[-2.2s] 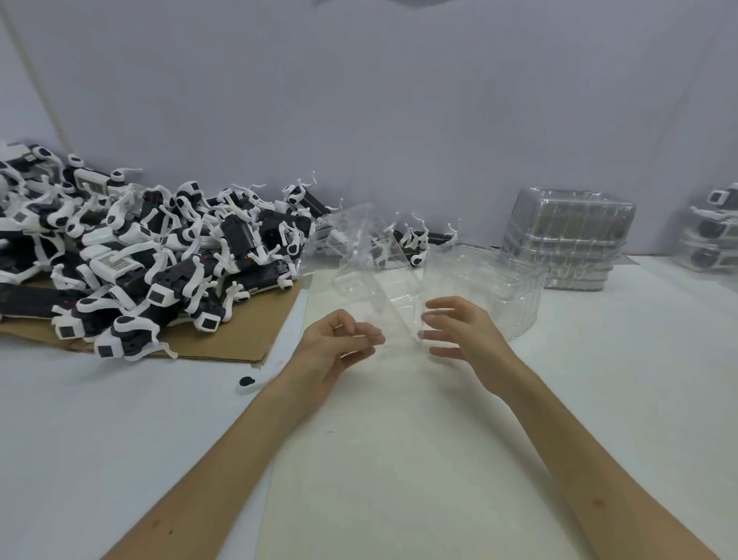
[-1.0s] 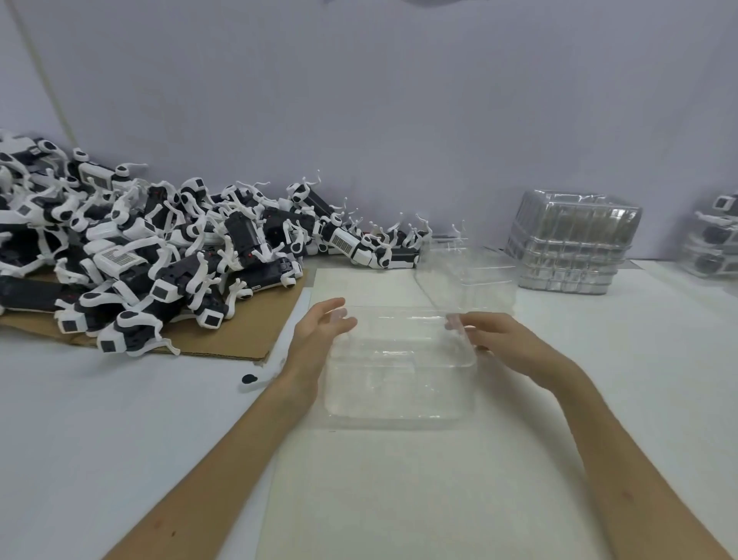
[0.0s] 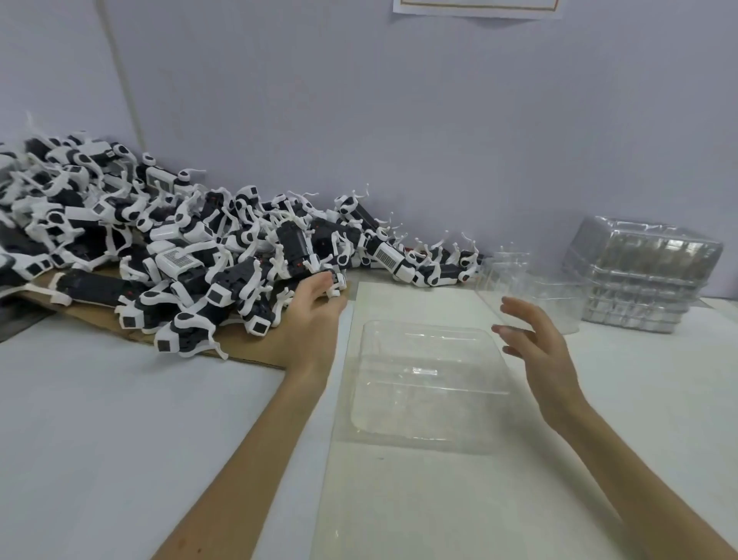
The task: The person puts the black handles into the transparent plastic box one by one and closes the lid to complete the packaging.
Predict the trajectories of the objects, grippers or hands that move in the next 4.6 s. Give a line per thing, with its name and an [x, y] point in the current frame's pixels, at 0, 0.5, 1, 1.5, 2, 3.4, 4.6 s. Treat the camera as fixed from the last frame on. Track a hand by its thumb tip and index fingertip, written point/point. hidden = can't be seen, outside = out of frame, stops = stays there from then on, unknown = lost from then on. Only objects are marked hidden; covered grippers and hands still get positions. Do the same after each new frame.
clear plastic tray: [429, 384] [429, 384] [429, 384] [429, 384] [429, 384] [443, 382] [442, 332]
black and white robot dog toy (handle): [309, 283] [322, 278] [444, 250] [544, 283] [468, 308] [444, 355] [444, 321]
left hand: [342, 296]/[334, 273] [339, 297]/[330, 307] [413, 228]/[422, 228] [414, 288]/[407, 269] [391, 333]/[394, 322] [401, 338]/[391, 327] [419, 331]/[379, 282]
right hand: [501, 328]/[501, 300] [537, 317]/[538, 296] [518, 309]/[524, 287] [554, 303]/[555, 286] [489, 325]/[487, 293] [503, 315]/[496, 314] [489, 328]/[514, 290]

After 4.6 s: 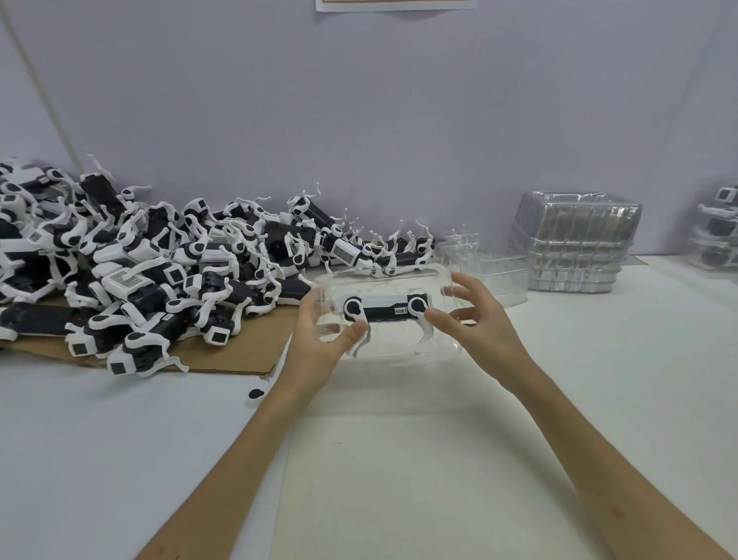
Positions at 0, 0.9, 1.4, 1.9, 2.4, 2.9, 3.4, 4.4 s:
clear plastic tray: [386, 318] [393, 322] [398, 325] [390, 331] [375, 324] [384, 328] [377, 326] [405, 351]
black and white robot dog toy (handle): [386, 307] [391, 309] [399, 324] [391, 317] [382, 311] [398, 315] [377, 313] [409, 331]
left hand: [365, 320]/[326, 278] [371, 335]/[315, 275] [371, 317]/[332, 303] [375, 319]/[333, 285] [372, 314]/[320, 286] [398, 325]/[334, 281] [347, 307]/[327, 312] [361, 323]/[351, 305]
right hand: [426, 309]/[445, 270] [427, 309]/[446, 277] [432, 306]/[442, 295] [424, 309]/[447, 283] [390, 342]/[403, 328] [396, 339]/[410, 336] [434, 297]/[445, 275] [421, 325]/[411, 300]

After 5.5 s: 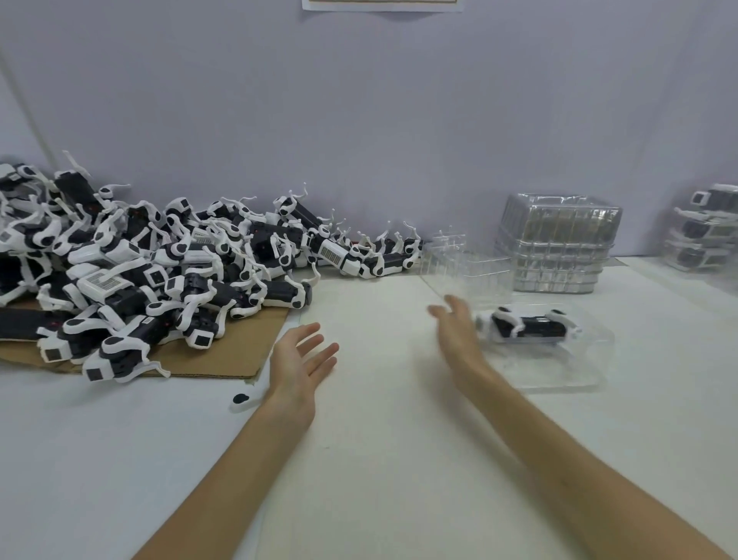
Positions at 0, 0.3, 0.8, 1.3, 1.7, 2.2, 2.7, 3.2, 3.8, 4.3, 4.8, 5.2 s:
clear plastic tray: [542, 346] [717, 328] [705, 316] [705, 316] hidden hidden hidden hidden hidden hidden hidden hidden
black and white robot dog toy (handle): [530, 327] [722, 313] hidden hidden hidden hidden hidden hidden hidden hidden hidden hidden
clear plastic tray: [468, 272] [468, 272] [456, 274] [463, 259] [392, 313] [385, 300] [388, 315] [412, 313] [416, 316] [377, 332] [402, 343] [402, 343]
left hand: [308, 331]/[322, 328] [314, 332]/[325, 328] [315, 333]/[328, 331] [318, 335]/[333, 331] [300, 316]/[309, 321] [327, 303]/[301, 301] [357, 326]/[328, 300] [418, 352]/[362, 305] [416, 349]/[353, 296] [325, 303]/[317, 306] [292, 311]/[277, 287] [304, 294]/[280, 282]
right hand: [432, 309]/[439, 298] [571, 324]/[560, 320] [460, 266]/[474, 243] [475, 232]/[481, 234] [447, 328]/[442, 320] [445, 336]/[430, 326] [470, 330]/[436, 305] [412, 334]/[431, 297] [421, 329]/[435, 303] [424, 346]/[427, 335] [430, 336]/[430, 335] [447, 319]/[443, 323]

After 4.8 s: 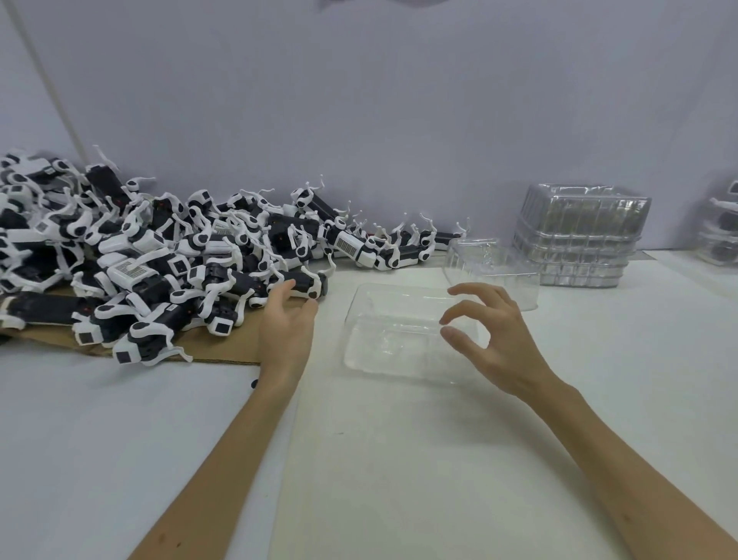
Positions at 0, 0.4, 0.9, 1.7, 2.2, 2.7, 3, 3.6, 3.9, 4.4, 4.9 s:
clear plastic tray: [412, 335] [412, 335] [412, 335] [412, 335] [412, 335] [424, 345] [424, 353] [427, 358] [431, 361] [429, 360] [438, 355]
black and white robot dog toy (handle): [295, 282] [300, 279] [317, 217] [467, 258] [452, 270] [439, 296] [439, 299] [435, 320] [437, 323] [438, 333] [438, 333]
left hand: [308, 300]/[293, 277] [320, 285]/[297, 273] [300, 218]/[309, 229] [406, 304]/[431, 290] [364, 318]/[362, 294] [373, 326]/[376, 309] [372, 327]/[378, 310] [374, 330]/[379, 312] [372, 333]/[390, 326] [375, 330]/[387, 310] [376, 332]/[394, 334]
right hand: [444, 327]/[444, 326] [462, 310]/[457, 314] [476, 300]/[467, 302] [482, 278]/[483, 259] [470, 289]/[472, 265] [457, 305]/[462, 284] [461, 309]/[462, 288] [463, 329]/[456, 308] [469, 333]/[457, 309] [468, 341]/[459, 322] [497, 327]/[470, 301]

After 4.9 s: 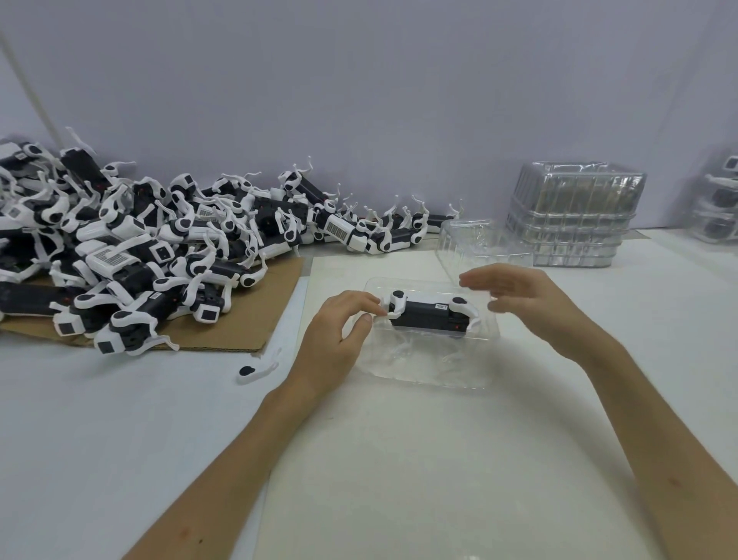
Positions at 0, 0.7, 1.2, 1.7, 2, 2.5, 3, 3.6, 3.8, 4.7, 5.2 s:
clear plastic tray: [429, 337] [426, 338] [410, 307] [404, 303] [396, 301] [376, 299] [389, 308] [367, 295] [365, 293] [421, 330] [431, 325]
black and white robot dog toy (handle): [430, 315] [426, 314] [412, 297] [401, 294] [399, 290] [385, 287] [400, 294] [377, 284] [373, 284] [419, 310] [426, 305]
left hand: [366, 316]/[384, 317] [370, 319]/[390, 325] [370, 299]/[357, 278] [381, 310]/[357, 277] [380, 308]/[346, 282] [378, 299]/[331, 287] [398, 315]/[347, 285] [376, 300]/[324, 285] [354, 292]/[335, 298] [355, 298]/[351, 292] [367, 308]/[370, 293]
right hand: [489, 308]/[462, 282] [456, 301]/[466, 295] [460, 287]/[460, 259] [446, 301]/[457, 244] [440, 290]/[463, 250] [395, 337]/[376, 317] [392, 348]/[382, 327] [405, 325]/[392, 300] [437, 287]/[442, 252] [470, 285]/[467, 296] [407, 315]/[391, 297]

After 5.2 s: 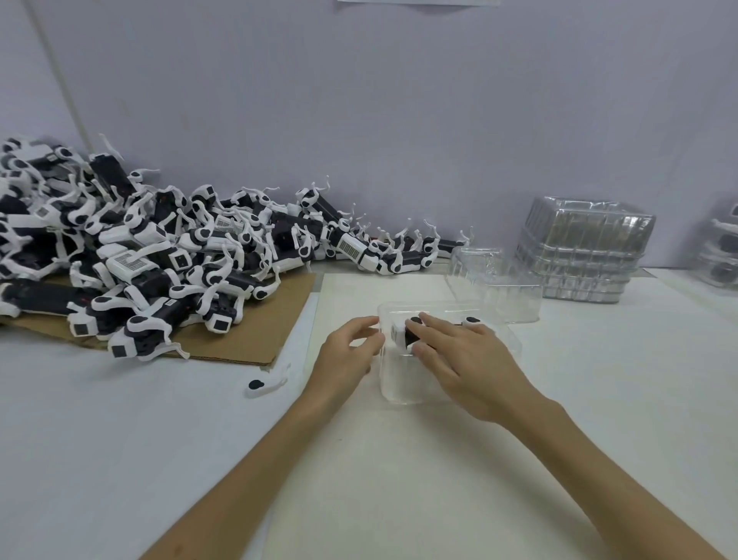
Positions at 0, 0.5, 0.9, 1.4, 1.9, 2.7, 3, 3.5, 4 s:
clear plastic tray: [444, 352] [484, 358] [495, 352] [719, 359] hidden hidden hidden hidden hidden
black and white robot dog toy (handle): [438, 331] [483, 335] [486, 334] [710, 342] hidden hidden hidden hidden hidden
clear plastic tray: [496, 285] [496, 285] [496, 285] [496, 285] [492, 284] [390, 284] [399, 286] [406, 296] [406, 298]
clear plastic tray: hidden hidden hidden hidden hidden [393, 284] [399, 286] [403, 295] [402, 297]
left hand: [380, 330]/[382, 315] [370, 325]/[381, 316] [307, 331]/[320, 318] [323, 334]/[342, 327] [338, 339]/[359, 337] [372, 308]/[390, 314] [389, 315]/[405, 311] [398, 331]/[406, 336] [395, 337]/[400, 341]
right hand: [420, 340]/[403, 320] [406, 300]/[401, 272] [386, 294]/[404, 276] [607, 316]/[589, 317] [476, 287]/[489, 266] [420, 333]/[413, 327] [415, 338]/[412, 331] [399, 332]/[404, 332] [398, 337]/[401, 333]

